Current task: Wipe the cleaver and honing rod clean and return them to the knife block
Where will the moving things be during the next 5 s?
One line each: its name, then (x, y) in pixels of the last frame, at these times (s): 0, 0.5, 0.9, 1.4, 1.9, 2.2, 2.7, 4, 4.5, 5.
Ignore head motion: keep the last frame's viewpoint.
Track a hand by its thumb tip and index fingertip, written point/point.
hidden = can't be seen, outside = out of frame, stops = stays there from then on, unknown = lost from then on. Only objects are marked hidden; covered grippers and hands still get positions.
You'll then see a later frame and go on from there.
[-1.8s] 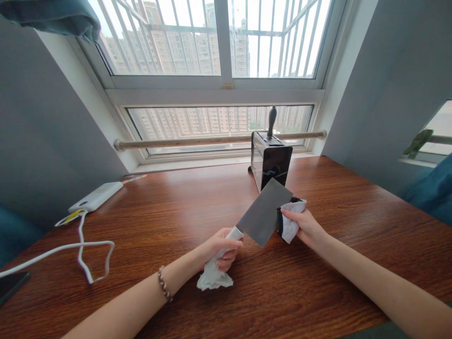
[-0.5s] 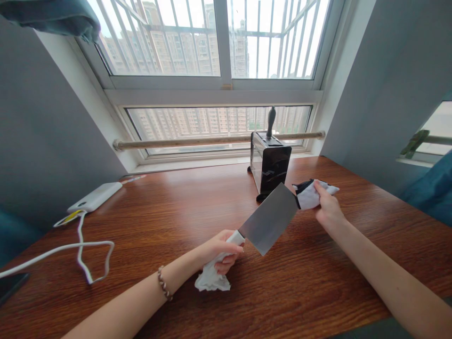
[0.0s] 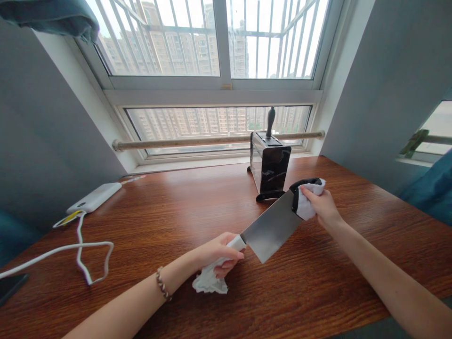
cleaver with white-wrapped handle: (263, 232) (264, 234) (260, 227) (259, 221) (258, 214) (257, 215) (258, 213) (238, 211) (236, 211) (233, 212)
black and white cloth: (307, 198) (300, 201) (303, 200) (299, 210) (281, 242) (277, 252) (277, 252) (291, 224) stops
left hand: (244, 258)/(239, 254) (245, 262)/(239, 257) (244, 256)/(239, 251) (245, 253)/(238, 248) (248, 252)/(242, 249) (249, 251)/(242, 249) (248, 252)/(242, 250) (203, 213)/(210, 208) unknown
right hand: (298, 187)/(299, 189) (291, 193)/(292, 199) (294, 190)/(294, 193) (293, 195)/(294, 195) (271, 228)/(271, 225) (264, 240)/(263, 236) (263, 240)/(263, 239) (278, 211)/(275, 207) unknown

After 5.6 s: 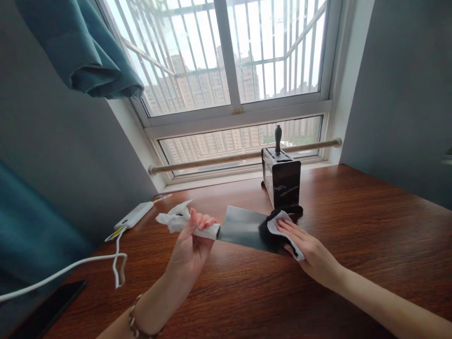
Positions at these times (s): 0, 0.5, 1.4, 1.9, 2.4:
cleaver with white-wrapped handle: (240, 228) (219, 200) (264, 122) (264, 123) (264, 116)
black and white cloth: (280, 232) (293, 240) (275, 271) (271, 274) (267, 273)
left hand: (196, 209)/(193, 228) (156, 192)/(161, 211) (251, 116)/(247, 128) (253, 113)/(248, 126) (263, 90)/(258, 102)
right hand: (290, 252)/(274, 233) (294, 249)/(281, 237) (283, 281)/(272, 265) (284, 285)/(272, 270) (281, 285)/(271, 270)

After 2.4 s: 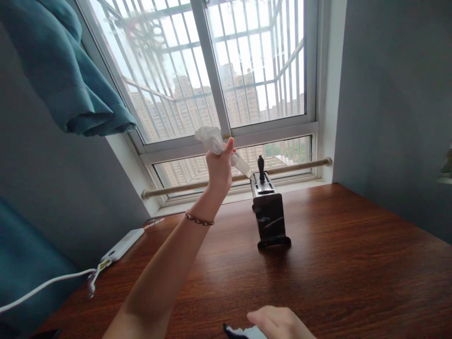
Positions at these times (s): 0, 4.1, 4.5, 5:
cleaver with white-wrapped handle: (237, 161) (247, 176) stops
black and white cloth: (242, 332) hidden (227, 271) (230, 249)
black-handled honing rod: (261, 170) (217, 258) (203, 243) (215, 248)
left hand: (233, 138)/(230, 148) (210, 240)/(208, 239) (203, 244)/(203, 230) (206, 256)/(204, 244)

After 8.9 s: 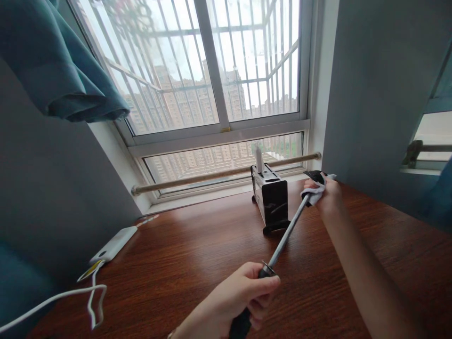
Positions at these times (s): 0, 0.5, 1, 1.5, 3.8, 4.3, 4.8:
black and white cloth: (316, 187) (252, 225) (249, 237) (244, 231) (254, 241) (289, 203) (289, 198)
black-handled honing rod: (279, 250) (238, 209) (239, 210) (232, 209) (244, 227) (237, 237) (234, 237)
left hand: (283, 279)/(267, 284) (238, 233)/(234, 237) (234, 237)/(232, 241) (230, 233)/(226, 240) (229, 248)/(228, 254) (224, 260)/(218, 270) (220, 261)/(215, 272)
right hand: (318, 173)/(322, 179) (255, 203)/(256, 206) (240, 229)/(243, 234) (246, 232)/(246, 240) (249, 221)/(252, 220) (284, 188)/(287, 189) (286, 184)/(291, 183)

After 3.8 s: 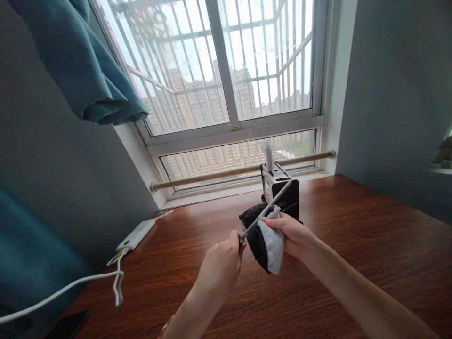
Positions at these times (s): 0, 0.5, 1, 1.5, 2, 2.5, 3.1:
black and white cloth: (264, 238) (300, 202) (300, 197) (267, 203) (262, 202) (258, 206) (248, 232)
black-handled honing rod: (254, 224) (247, 233) (244, 233) (238, 232) (245, 229) (248, 228) (247, 234)
left hand: (239, 244)/(238, 250) (235, 255)/(229, 263) (231, 255)/(226, 265) (227, 252)/(222, 262) (250, 246)/(239, 253) (252, 245)/(238, 253) (252, 245)/(244, 254)
right hand: (259, 219)/(262, 217) (295, 188)/(298, 188) (297, 183)/(302, 182) (277, 214)/(260, 201) (271, 216)/(257, 202) (268, 216)/(252, 207) (260, 241)/(241, 237)

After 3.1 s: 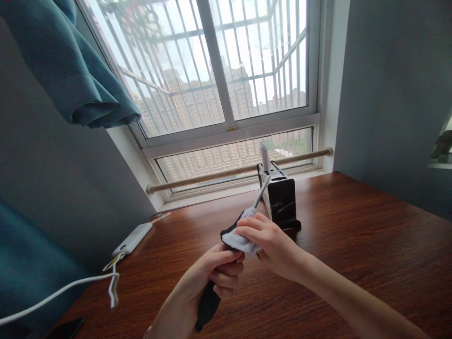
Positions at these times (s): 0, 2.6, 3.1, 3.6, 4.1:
black and white cloth: (241, 234) hidden hidden (292, 193) (246, 219)
black-handled honing rod: (239, 237) (249, 220) (250, 222) (244, 222) (241, 232)
left hand: (243, 249)/(236, 258) (242, 248)/(238, 252) (234, 243)/(235, 248) (232, 244)/(229, 250) (245, 245)/(239, 252)

